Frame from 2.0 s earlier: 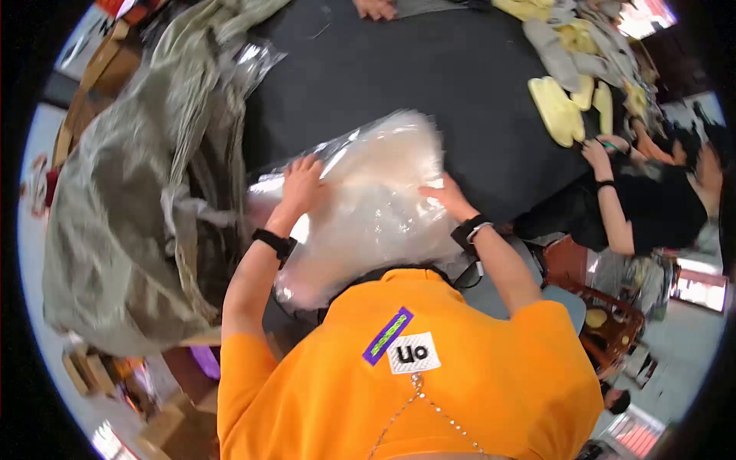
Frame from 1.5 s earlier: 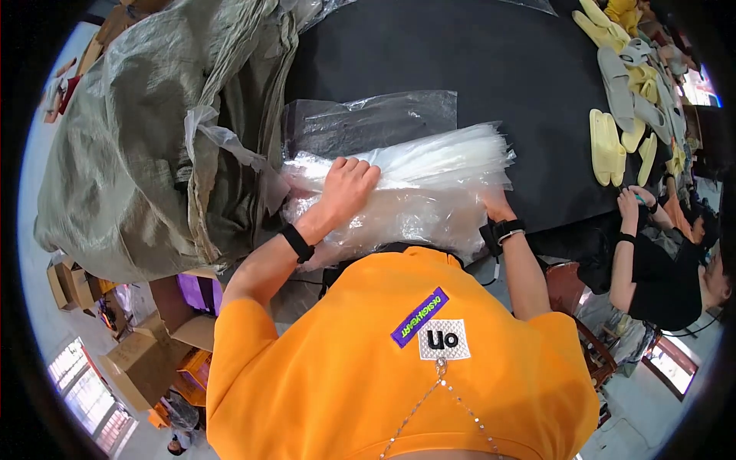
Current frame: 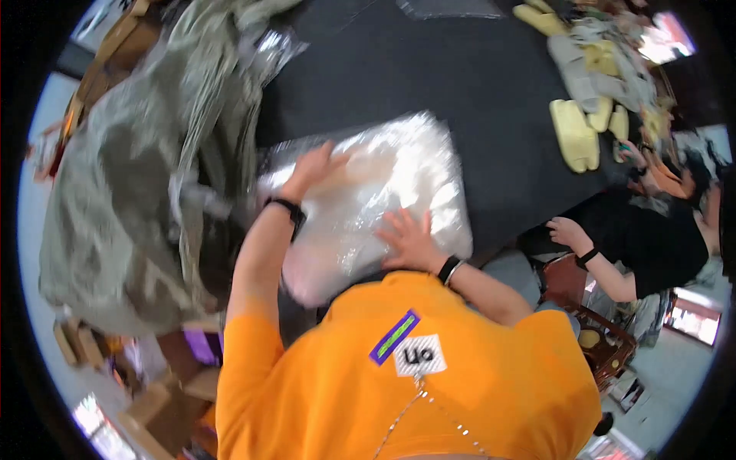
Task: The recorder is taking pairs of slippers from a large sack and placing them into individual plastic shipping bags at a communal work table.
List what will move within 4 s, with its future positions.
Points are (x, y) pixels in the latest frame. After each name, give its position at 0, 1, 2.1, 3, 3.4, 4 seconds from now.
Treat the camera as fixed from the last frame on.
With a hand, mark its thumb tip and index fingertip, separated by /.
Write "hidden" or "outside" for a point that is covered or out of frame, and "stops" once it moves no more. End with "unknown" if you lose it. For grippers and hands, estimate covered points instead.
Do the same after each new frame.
left hand: (343, 164)/(330, 151) (331, 176)/(320, 158) (337, 189)/(341, 174) (344, 178)/(343, 162) (342, 172)/(341, 163) (343, 174)/(340, 154)
right hand: (385, 268)/(375, 232) (411, 239)/(427, 203) (411, 236)/(427, 201) (419, 239)/(435, 202) stops

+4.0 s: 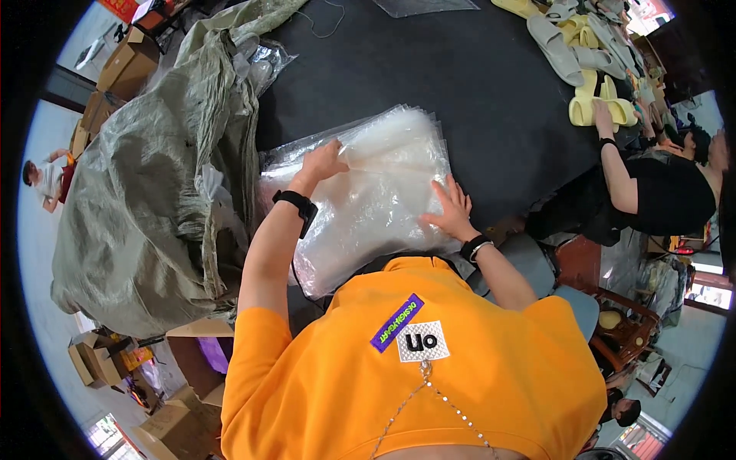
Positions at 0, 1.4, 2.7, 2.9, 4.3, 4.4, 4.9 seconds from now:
thick stack of clear plastic bags: (362, 190) (366, 196) (477, 154) (547, 164) (559, 79) (546, 79) (442, 159)
single clear plastic bag: hidden hidden hidden hidden (426, 177) (414, 185) (346, 181)
left hand: (342, 163)/(339, 145) (324, 184)/(331, 177) (318, 167)/(290, 148) (362, 198)/(351, 175) (334, 193)/(324, 178) stops
right hand: (423, 220)/(436, 183) (421, 196)/(415, 179) (526, 215)/(518, 209) (590, 222)/(592, 209) (568, 180)/(562, 169) (557, 207)/(550, 197) (516, 181)/(506, 181)

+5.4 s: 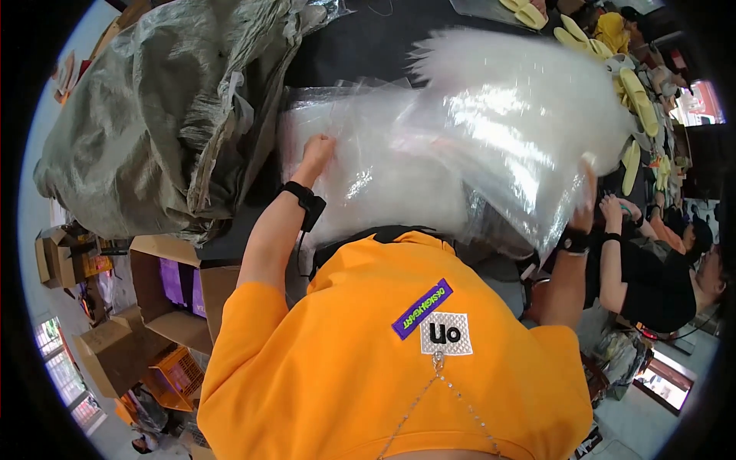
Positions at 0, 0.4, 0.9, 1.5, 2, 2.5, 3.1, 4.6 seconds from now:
thick stack of clear plastic bags: (523, 121) (476, 63) (419, 94) (429, 131) (432, 131) (429, 132) (433, 141) (577, 115)
single clear plastic bag: (385, 155) (395, 160) (359, 182) hidden hidden hidden hidden hidden
left hand: (332, 141)/(330, 145) (331, 141)/(328, 145) (304, 154)/(303, 153) (276, 134)/(277, 120) (167, 110)/(147, 93) (181, 114)/(169, 113) (178, 130)/(172, 126) (363, 215)/(368, 209)
right hand: (576, 177)/(570, 158) (557, 65)/(551, 44) (501, 146)/(486, 140) (491, 171)/(477, 172) (490, 173)/(476, 174) (491, 176)/(474, 179) (489, 188)/(476, 191) (585, 190)/(578, 184)

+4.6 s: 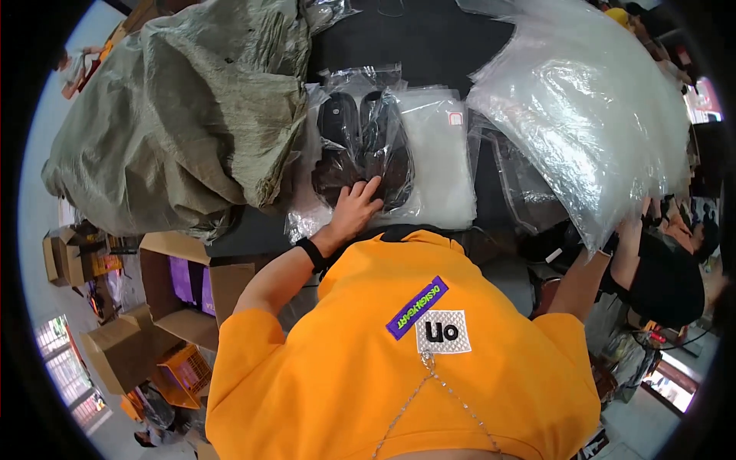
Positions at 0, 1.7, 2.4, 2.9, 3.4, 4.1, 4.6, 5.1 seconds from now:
thick stack of clear plastic bags: (587, 115) (449, 429) outside outside (552, 446) (616, 394) (649, 349) (664, 315)
pair of black slippers in a clear bag: (361, 147) (398, 173) stops
left hand: (371, 211)/(375, 204) (420, 375)/(412, 378) (483, 452)/(475, 455) (501, 459)/(499, 459) (575, 437)/(579, 434) (626, 381)/(625, 381) (643, 332)/(642, 326) (623, 367)/(623, 351)
right hand: (595, 191)/(587, 185) (383, 459)/(387, 455) outside outside outside (602, 410)/(600, 407) (652, 361)/(650, 360) (666, 324)/(666, 321)

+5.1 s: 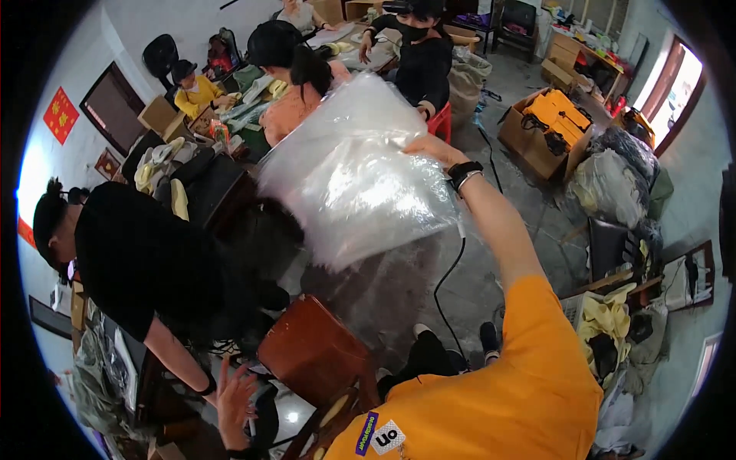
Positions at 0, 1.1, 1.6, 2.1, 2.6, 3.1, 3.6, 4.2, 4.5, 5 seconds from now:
thick stack of clear plastic bags: (359, 172) (385, 126) (426, 102) hidden hidden hidden hidden hidden hidden hidden
reddish-brown wooden chair: (333, 379) (333, 379) (333, 379) (333, 379) (340, 382) (334, 395) (328, 401) (329, 395) (333, 393) (339, 389)
left hand: (234, 378)/(224, 359) outside outside outside outside outside outside outside outside outside
right hand: (406, 154)/(400, 154) (420, 126)/(421, 115) (442, 118)/(460, 120) (373, 227)/(366, 223) (386, 335)/(383, 327) (375, 354)/(367, 354) (385, 328)/(375, 331) (355, 380)/(359, 367) (365, 379)/(365, 366) (382, 378)/(381, 363)

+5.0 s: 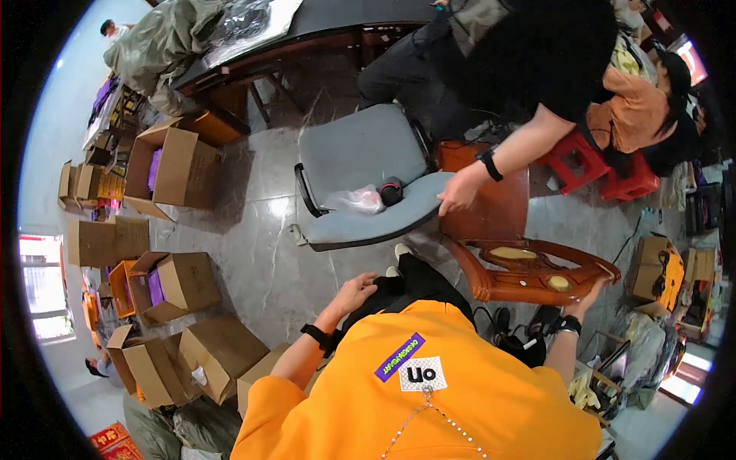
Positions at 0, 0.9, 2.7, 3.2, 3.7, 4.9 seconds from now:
reddish-brown wooden chair: (506, 247) (514, 231) stops
left hand: (374, 286)/(374, 274) (233, 287)/(236, 280) (104, 39)/(114, 20) unknown
right hand: (598, 279)/(587, 268) (381, 266)/(392, 264) (189, 10)/outside outside outside (255, 16)/(261, 17)

